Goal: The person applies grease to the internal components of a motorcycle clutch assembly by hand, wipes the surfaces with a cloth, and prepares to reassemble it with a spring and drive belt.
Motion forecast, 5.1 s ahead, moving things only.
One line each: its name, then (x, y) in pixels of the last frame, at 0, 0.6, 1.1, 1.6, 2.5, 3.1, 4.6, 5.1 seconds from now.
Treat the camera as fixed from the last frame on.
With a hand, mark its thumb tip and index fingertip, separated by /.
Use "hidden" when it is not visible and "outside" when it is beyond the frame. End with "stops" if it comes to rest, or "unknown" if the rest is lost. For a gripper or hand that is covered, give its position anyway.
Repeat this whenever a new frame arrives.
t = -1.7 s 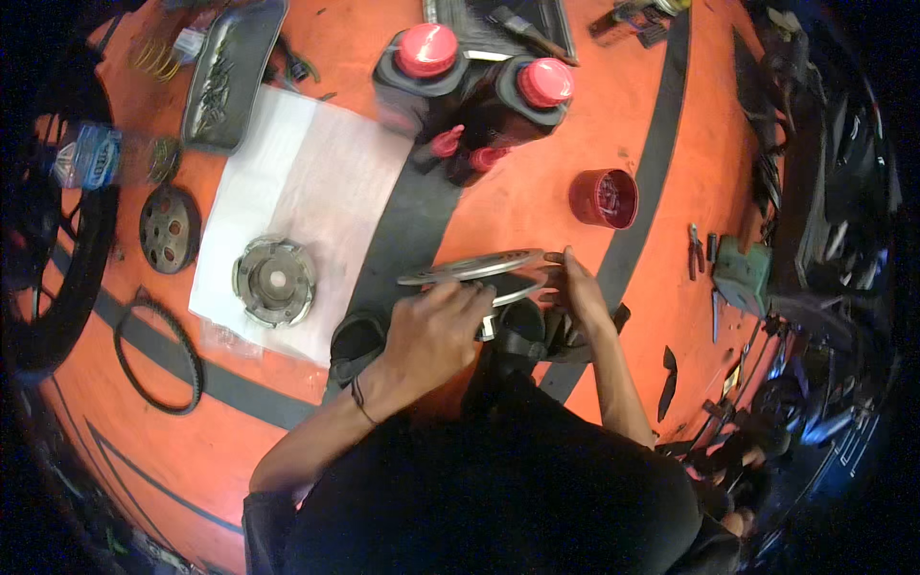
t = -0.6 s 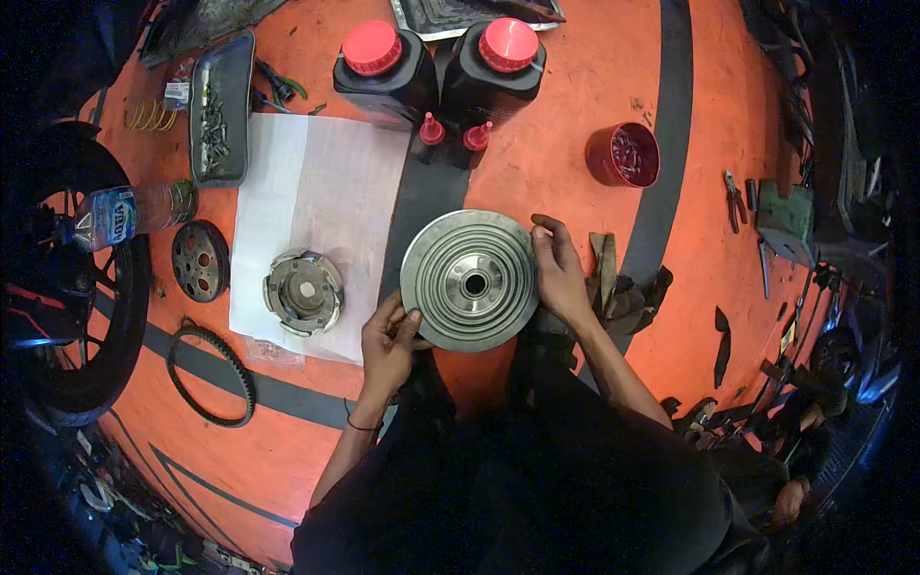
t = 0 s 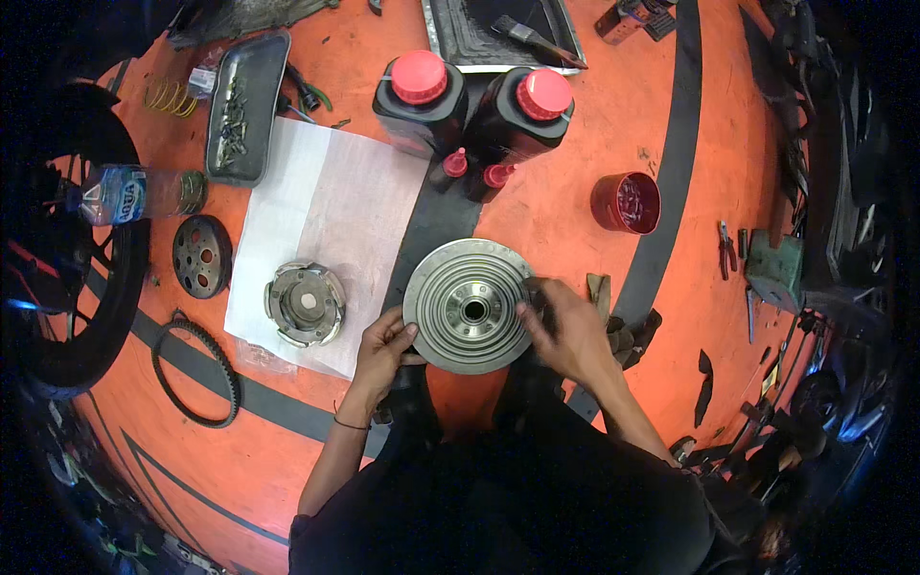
silver ridged clutch pulley assembly: (471, 306) (478, 303) (479, 303) (481, 304) (465, 305) (471, 303) (458, 305) (449, 305)
dark greasy cloth: (621, 331) (621, 331) (621, 331) (621, 331) (571, 295) (534, 289) (628, 324) (627, 324)
left hand: (415, 325)/(420, 306) (431, 317)/(437, 301) (433, 316)/(440, 302) (427, 318)/(434, 306) (409, 321)/(418, 312) (414, 320)/(419, 309) (398, 319)/(404, 308) (361, 301)/(367, 303)
right hand: (519, 314)/(530, 285) (445, 338)/(504, 337) (452, 345)/(500, 331) (526, 327)/(519, 305) (529, 308)/(542, 293) (499, 336)/(476, 318) (608, 320)/(613, 326) (595, 319)/(596, 306)

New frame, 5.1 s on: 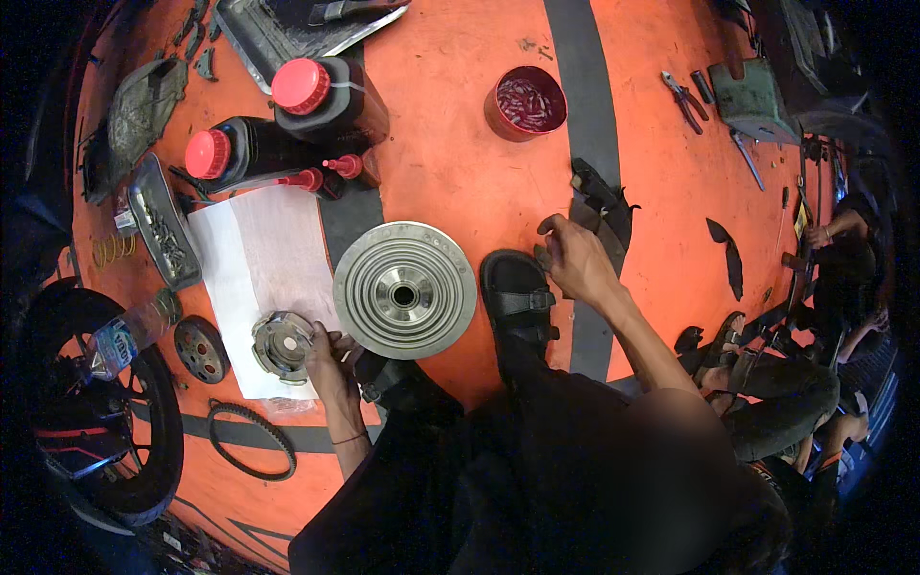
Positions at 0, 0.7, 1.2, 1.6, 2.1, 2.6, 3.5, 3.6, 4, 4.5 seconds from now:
left hand: (321, 327)/(332, 324) (332, 288)/(361, 277) (334, 286)/(362, 275) (335, 286)/(363, 282) (336, 284)/(364, 289) (340, 282)/(367, 276) (346, 271)/(373, 273) stops
right hand: (547, 242)/(544, 228) (539, 243)/(546, 228) (574, 150)/(541, 97) (570, 142)/(564, 116) (567, 147)/(575, 122) (564, 139)/(547, 88) (441, 327)/(412, 291) (442, 324)/(413, 288) (438, 319)/(423, 274) (443, 329)/(422, 282)

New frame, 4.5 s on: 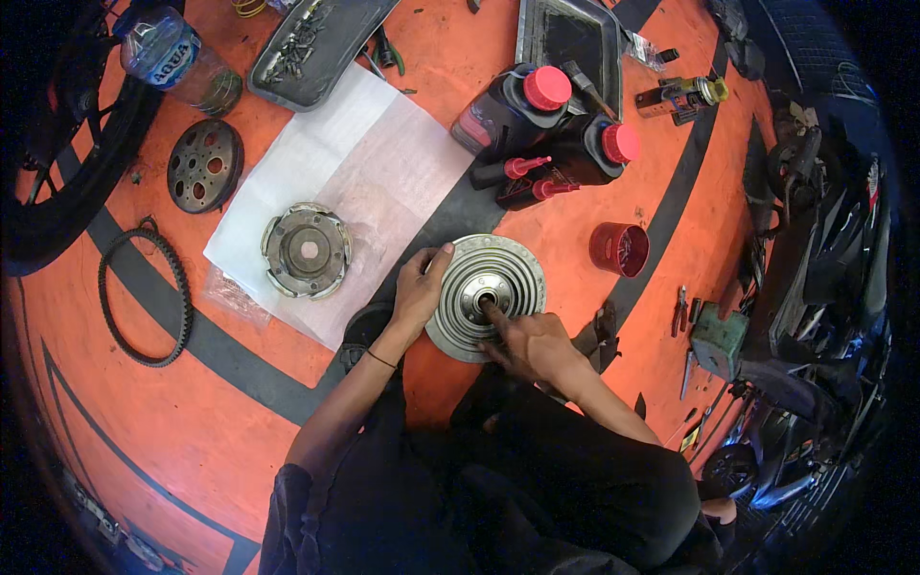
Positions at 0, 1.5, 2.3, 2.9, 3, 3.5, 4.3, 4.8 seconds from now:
silver ridged clutch pulley assembly: (486, 298) (486, 297) (485, 295) (493, 299) (495, 296) (509, 293) (521, 290) (529, 289)
left hand: (449, 246)/(452, 259) (450, 246)/(451, 258) (446, 275)/(433, 262) (460, 298)/(438, 274) (469, 276)/(448, 252) (491, 265)/(469, 241) (498, 261)/(479, 232) (507, 251)/(491, 239)
right hand: (487, 347)/(492, 302) (451, 320)/(465, 313) (449, 325)/(473, 312) (471, 350)/(504, 333) (475, 349)/(505, 329) (494, 349)/(524, 317) (511, 347)/(540, 314) (543, 353)/(540, 299)

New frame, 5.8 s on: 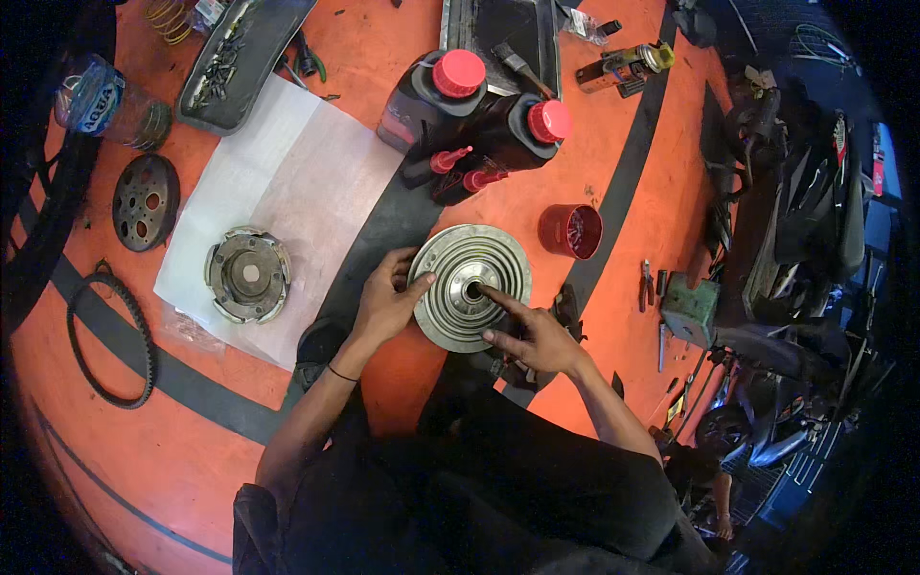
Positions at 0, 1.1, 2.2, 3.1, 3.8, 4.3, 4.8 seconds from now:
silver ridged clutch pulley assembly: (470, 287) (472, 287) (473, 288) (472, 287) (477, 286) (483, 275) (482, 273)
left hand: (432, 276)/(417, 254) (434, 277)/(417, 254) (437, 273)/(421, 252) (436, 274)/(419, 255) (444, 298)/(426, 263) (452, 257)/(427, 225) (448, 273)/(420, 242)
right hand: (491, 335)/(487, 287) (463, 337)/(479, 291) (498, 335)/(497, 291) (476, 328)/(483, 293) (484, 331)/(483, 288) (484, 321)/(487, 279) (489, 317)/(489, 275)

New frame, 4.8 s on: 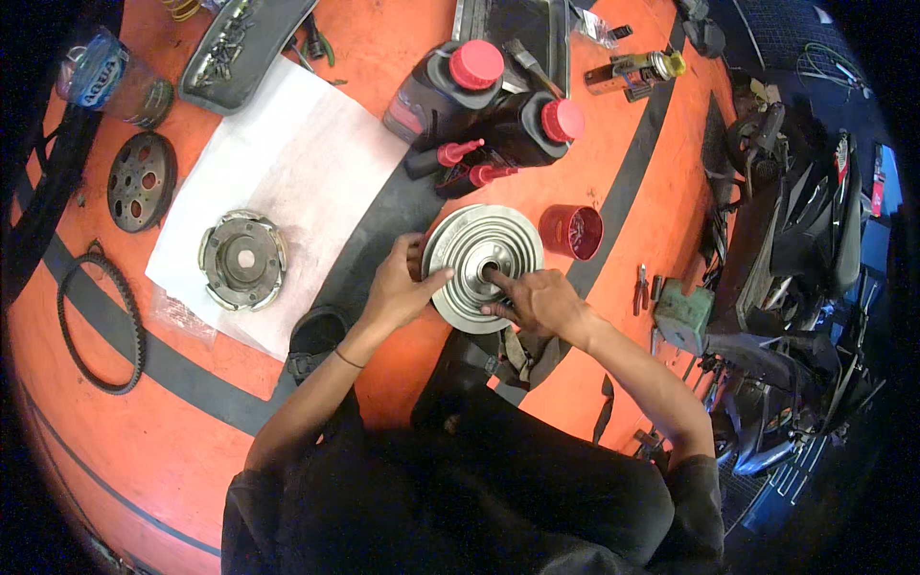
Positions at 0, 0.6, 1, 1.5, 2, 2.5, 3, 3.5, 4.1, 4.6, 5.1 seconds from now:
dark greasy cloth: (529, 352) (529, 352) (536, 344) (557, 375) (553, 371) (556, 327) (509, 286) (508, 293) (550, 322) (560, 346) (448, 379)
left hand: (450, 266)/(423, 233) (446, 235)/(427, 217) (414, 322)/(400, 316) (549, 401)/(589, 365) (540, 381)/(546, 355) (501, 356)/(499, 326) (455, 245)/(444, 221) (464, 260)/(454, 236) (470, 249)/(467, 227) (500, 306)/(502, 259) (435, 390)/(464, 349)
right hand: (489, 312)/(491, 271) (535, 308)/(526, 278) (521, 358)/(567, 332) (565, 381)/(547, 371) (557, 363)/(548, 366) (553, 335)/(552, 318) (497, 296)/(494, 261) (519, 304)/(505, 277) (553, 318)/(546, 305) (602, 326)/(573, 321) (473, 422)/(464, 398)

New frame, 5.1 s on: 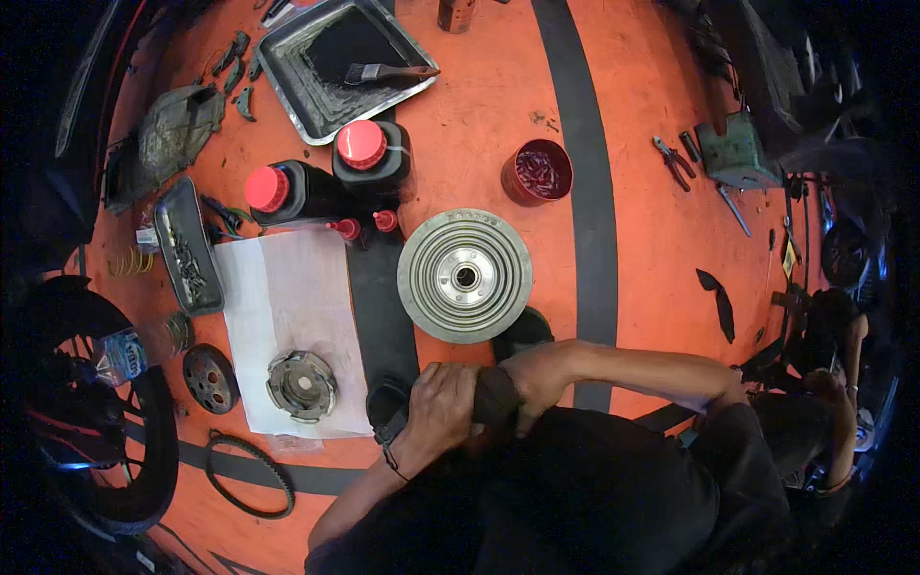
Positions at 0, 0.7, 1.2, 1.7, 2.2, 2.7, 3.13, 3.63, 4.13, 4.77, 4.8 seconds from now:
dark greasy cloth: (493, 395) (445, 352) (474, 283) (482, 284) (438, 397) (426, 411) (445, 375) (510, 300) (592, 306) stops
left hand: (479, 414)/(477, 371) (489, 377)/(451, 324) (403, 279)/(388, 262) (400, 265)/(385, 255) (446, 394)/(430, 356) (442, 429)/(437, 390) (439, 368)/(460, 358) (399, 284)/(380, 278) (402, 278)/(398, 270) stops
right hand: (518, 431)/(505, 410) (483, 382)/(467, 335) (490, 297)/(467, 256) (506, 295)/(473, 277) (467, 442)/(447, 412) (471, 405)/(451, 401) (449, 393)/(426, 327) (502, 329)/(478, 289) (538, 330)/(537, 289) (530, 273)/(524, 239) (545, 272)/(547, 239)

